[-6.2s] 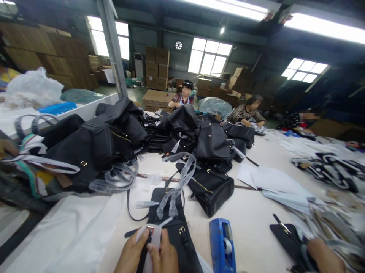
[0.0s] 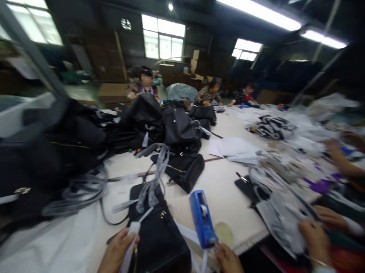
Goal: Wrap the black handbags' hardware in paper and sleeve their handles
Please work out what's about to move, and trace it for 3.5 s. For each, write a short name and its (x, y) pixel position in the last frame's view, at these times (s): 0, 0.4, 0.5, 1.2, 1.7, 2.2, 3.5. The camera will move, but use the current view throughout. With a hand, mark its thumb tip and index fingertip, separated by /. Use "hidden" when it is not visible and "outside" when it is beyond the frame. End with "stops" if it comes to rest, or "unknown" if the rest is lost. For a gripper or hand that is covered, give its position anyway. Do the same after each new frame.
white wrapping paper: (130, 244) (126, 247) (125, 245) (121, 240) (119, 235) (124, 241) (116, 244)
left hand: (135, 232)/(134, 236) (133, 229)/(135, 234) (133, 229)/(135, 233) (127, 222)/(129, 226) (125, 221)/(131, 221) (132, 223)/(133, 219) (116, 241)/(128, 237)
right hand: (206, 241)/(209, 248) (156, 234)/(155, 239) (147, 230)/(144, 235) (138, 221)/(135, 213) (130, 217)/(128, 216) (132, 218)/(130, 218) (125, 244)/(126, 246)

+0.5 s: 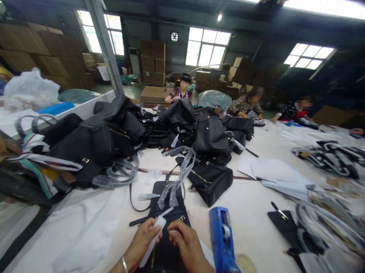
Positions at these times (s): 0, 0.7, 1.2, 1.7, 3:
white wrapping paper: (153, 237) (150, 231) (149, 226) (153, 233) (146, 233)
left hand: (162, 226)/(162, 230) (158, 217)/(158, 221) (155, 214)/(160, 216) (161, 219)/(161, 216) (148, 230)/(156, 231)
right hand: (175, 233)/(171, 236) (165, 219)/(163, 210) (159, 212)/(157, 210) (161, 214)/(159, 213) (152, 236)/(152, 238)

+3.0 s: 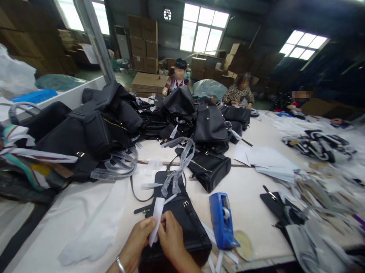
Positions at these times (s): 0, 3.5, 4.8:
right hand: (161, 223)/(161, 225) (246, 239)/(242, 242) unknown

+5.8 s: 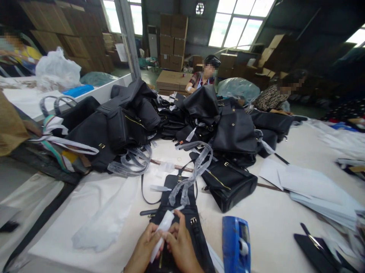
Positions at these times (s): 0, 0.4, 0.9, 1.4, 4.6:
black handbag with sleeved handles: (181, 227) (181, 227) (178, 234) (175, 240) (180, 195)
left hand: (163, 229)/(162, 236) (160, 224)/(164, 231) (164, 225)/(165, 236) (162, 249)/(164, 235) unknown
right hand: (167, 233)/(174, 213) (161, 227)/(161, 225) (203, 238)/(201, 233) (203, 250)/(204, 241) (248, 201)/(248, 198)

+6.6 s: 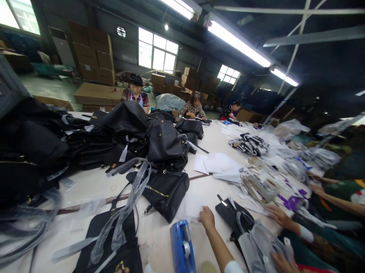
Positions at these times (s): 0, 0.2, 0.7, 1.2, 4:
white wrapping paper: (193, 207) (191, 211) (188, 206) (186, 203) (140, 270)
right hand: (198, 208)/(198, 209) (202, 211)/(203, 212) (194, 210)/(198, 211) (192, 205)/(194, 206) (153, 265)/(151, 254)

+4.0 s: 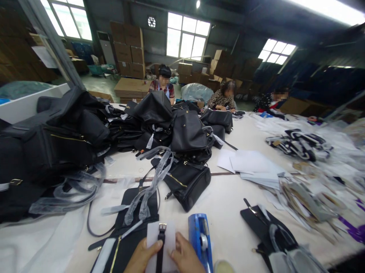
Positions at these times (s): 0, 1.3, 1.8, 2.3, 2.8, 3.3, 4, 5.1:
white wrapping paper: (161, 246) (165, 250) (170, 250) (170, 253) (177, 259) (179, 257) (175, 259) (170, 270)
left hand: (163, 240)/(169, 240) (166, 235)/(171, 231) (170, 238)/(176, 236) (170, 241)/(176, 246) (167, 253)/(172, 232) (164, 259)/(181, 238) (180, 263)/(181, 267) (177, 267)/outside
right hand: (172, 246)/(171, 236) (179, 234)/(171, 228) (172, 232)/(167, 238) (172, 236)/(172, 239) (177, 235)/(179, 240) (184, 238)/(185, 244) (183, 254)/(182, 251) outside

